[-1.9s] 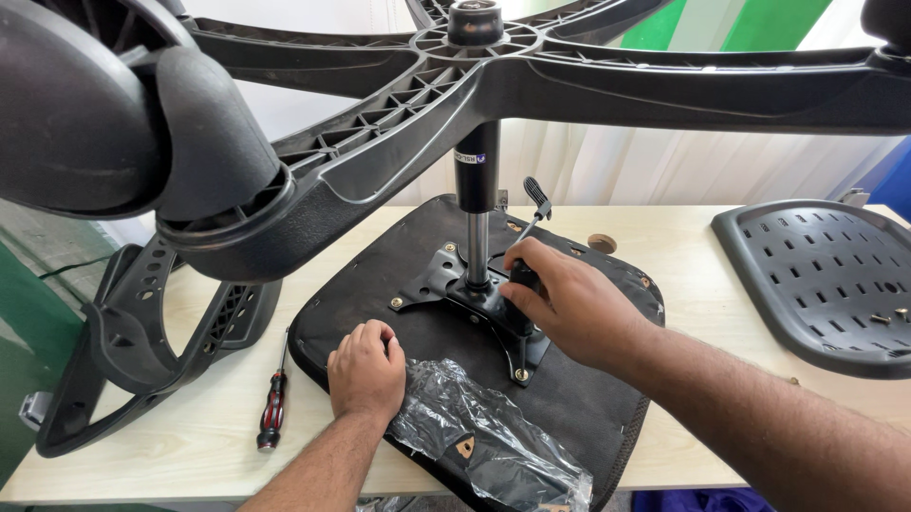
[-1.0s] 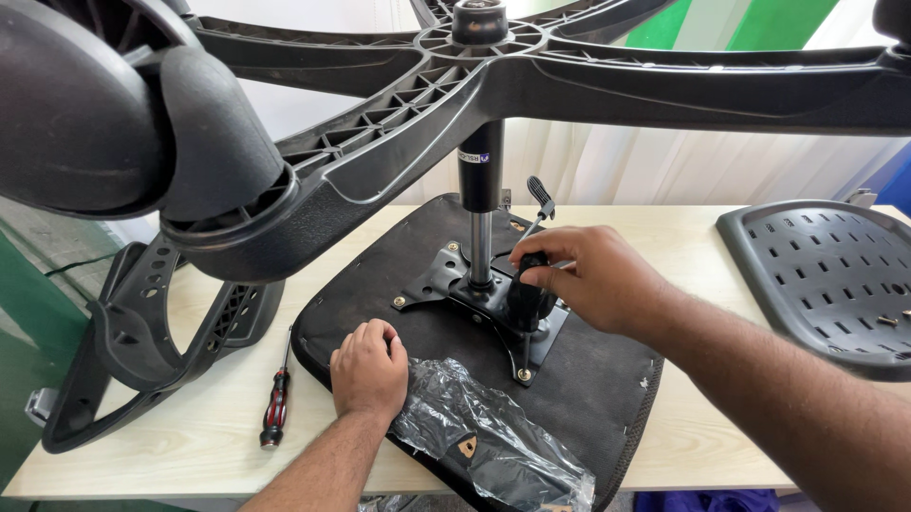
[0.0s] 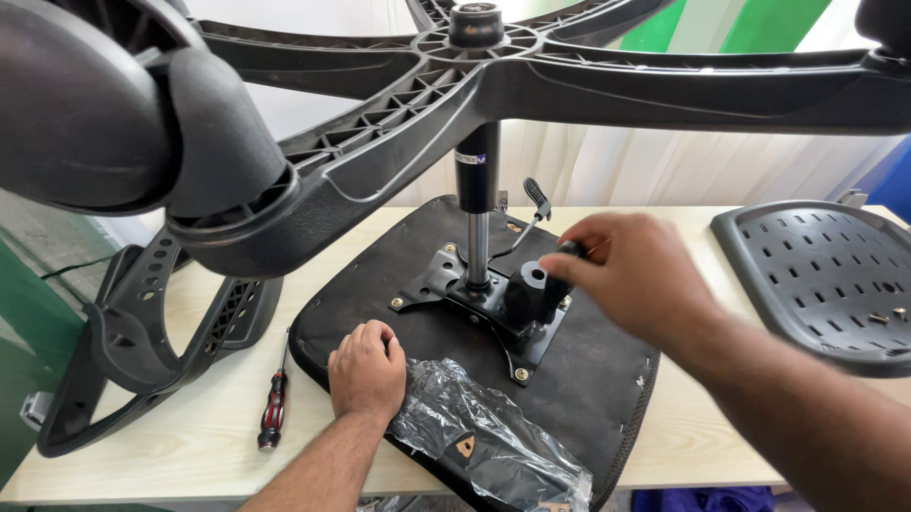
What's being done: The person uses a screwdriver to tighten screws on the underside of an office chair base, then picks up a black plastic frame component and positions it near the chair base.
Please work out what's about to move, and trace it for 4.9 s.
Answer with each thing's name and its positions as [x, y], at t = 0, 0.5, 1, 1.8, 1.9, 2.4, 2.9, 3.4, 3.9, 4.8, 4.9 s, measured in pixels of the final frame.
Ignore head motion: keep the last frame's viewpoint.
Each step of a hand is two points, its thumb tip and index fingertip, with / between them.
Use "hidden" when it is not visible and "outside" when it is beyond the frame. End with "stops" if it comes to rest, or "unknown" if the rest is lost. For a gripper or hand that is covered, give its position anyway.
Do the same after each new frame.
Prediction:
black-handled screwdriver: [554, 293] [659, 248] [630, 268] [595, 309] [597, 310] [607, 312] [607, 317] [599, 297] [549, 289] [536, 313] [534, 317]
black office chair seat with wheeled base: [478, 247] [478, 247] [478, 247] [478, 247] [483, 247] [484, 247] [475, 240] [480, 241] [480, 242] [466, 262] [465, 259]
left hand: [391, 339]/[388, 342] [404, 328]/[387, 344] [474, 354]/[457, 342] [495, 300]/[448, 273] [505, 275]/[464, 245] [496, 235]/[482, 245] [486, 233]/[481, 244] [468, 299]/[442, 294] [487, 340]/[463, 319] [437, 348]/[435, 316] [431, 344]/[433, 314]
right hand: [542, 264]/[570, 249] [719, 200]/[720, 206] [685, 260]/[677, 274] [638, 314]/[626, 317] [638, 314]/[626, 317] [648, 314]/[637, 317] [640, 327]/[636, 323] [614, 331]/[618, 329] [575, 320]/[564, 309] [552, 359]/[530, 345] [544, 364]/[522, 351]

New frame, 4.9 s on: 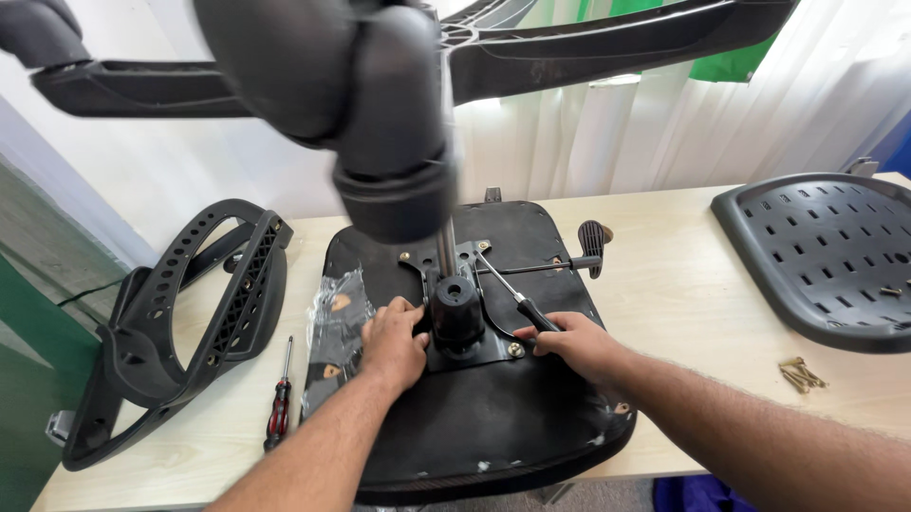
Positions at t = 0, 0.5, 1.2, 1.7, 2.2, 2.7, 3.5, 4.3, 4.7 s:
black-handled screwdriver: [524, 304] [552, 294] [552, 274] [550, 285] [533, 297] [527, 297] [519, 298] stops
left hand: [426, 338]/[427, 309] [421, 333]/[411, 299] [419, 336]/[408, 317] [419, 335]/[413, 323] stops
right hand: [537, 350]/[515, 339] [555, 331]/[560, 330] [571, 259]/[565, 246] [569, 251]/[561, 233] [536, 278]/[540, 258] [533, 278]/[531, 257] [516, 276]/[519, 250] [512, 265]/[504, 249] [524, 266]/[509, 246]

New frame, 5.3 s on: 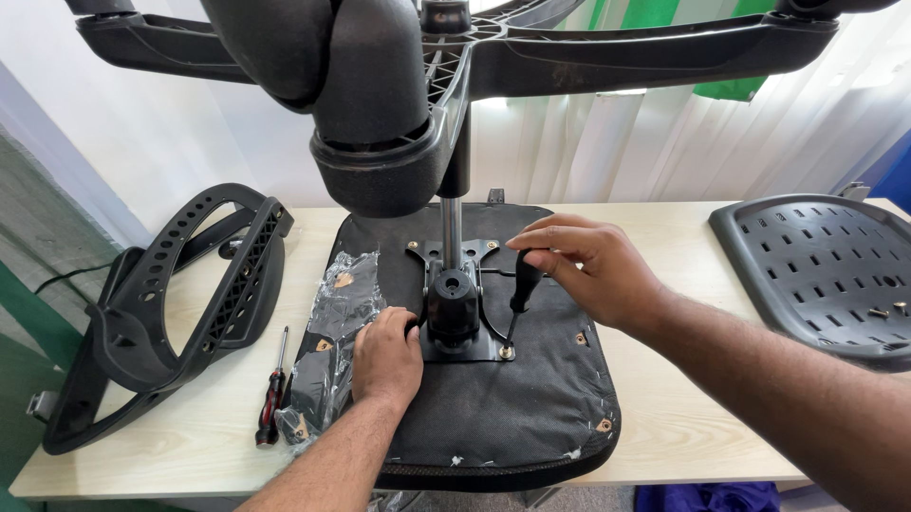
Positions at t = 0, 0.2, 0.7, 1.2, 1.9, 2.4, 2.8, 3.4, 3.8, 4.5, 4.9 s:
right hand: [530, 259]/[511, 240] [523, 257]/[499, 227] [523, 248]/[505, 224] [528, 250]/[510, 238] [517, 270]/[503, 247] [510, 264]/[513, 274] [507, 263]/[500, 262] [505, 267]/[493, 254] [512, 254]/[487, 241] [512, 263]/[496, 237] [523, 258]/[514, 240]

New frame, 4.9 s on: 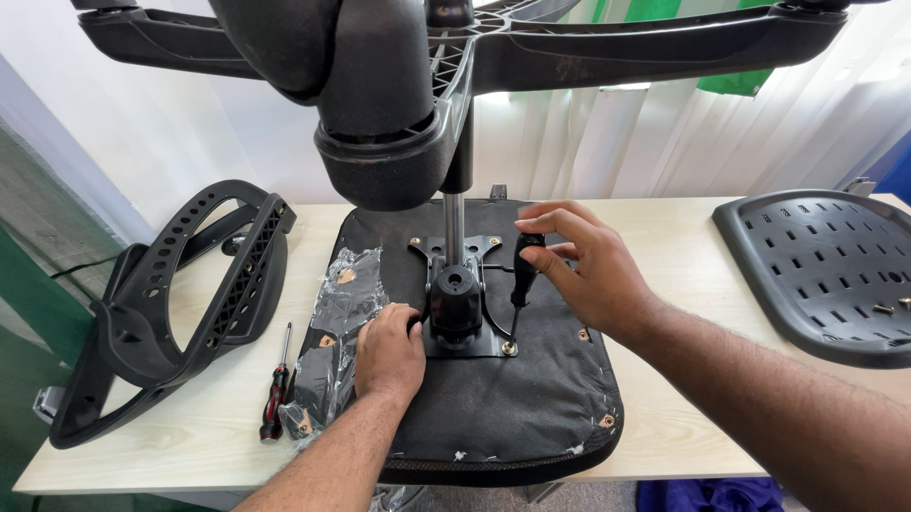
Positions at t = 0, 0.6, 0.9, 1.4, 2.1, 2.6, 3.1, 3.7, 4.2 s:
right hand: [529, 255]/[520, 236] [535, 254]/[517, 223] [517, 272]/[508, 239] [522, 257]/[503, 237] [524, 261]/[504, 245] [510, 274]/[510, 241] [534, 253]/[516, 233] [536, 249]/[515, 233] [523, 244]/[496, 229]

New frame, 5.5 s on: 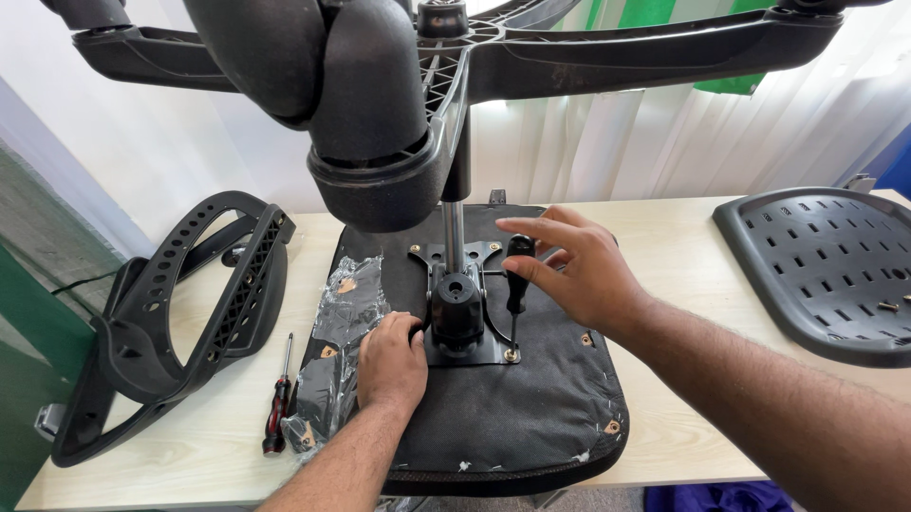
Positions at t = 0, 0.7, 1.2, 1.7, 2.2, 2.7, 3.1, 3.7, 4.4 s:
right hand: [514, 266]/[503, 235] [528, 250]/[503, 234] [524, 262]/[498, 243] [514, 262]/[497, 244] [526, 253]/[499, 228] [497, 282]/[494, 245] [512, 274]/[512, 244] [517, 276]/[516, 246] [517, 279]/[520, 251]

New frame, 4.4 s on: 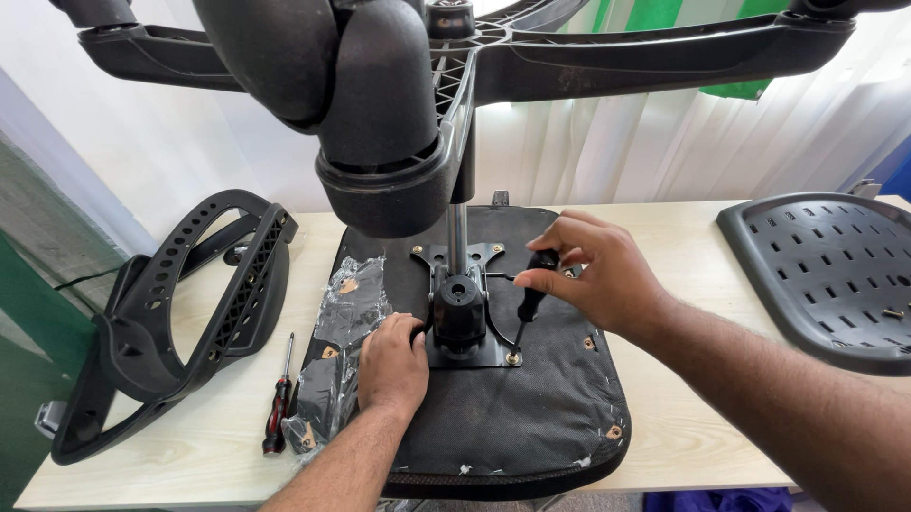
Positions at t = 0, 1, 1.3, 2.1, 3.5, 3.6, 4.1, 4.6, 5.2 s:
black-handled screwdriver: [530, 303] [512, 305] [514, 303] [516, 300] [517, 301] [513, 302] stops
right hand: [522, 281]/[525, 253] [502, 282]/[484, 251] [514, 268]/[494, 240] [519, 259]/[496, 241] [517, 272]/[496, 254] [515, 266]/[487, 253] [505, 267]/[473, 246] [509, 278]/[482, 255] [511, 263]/[483, 251]

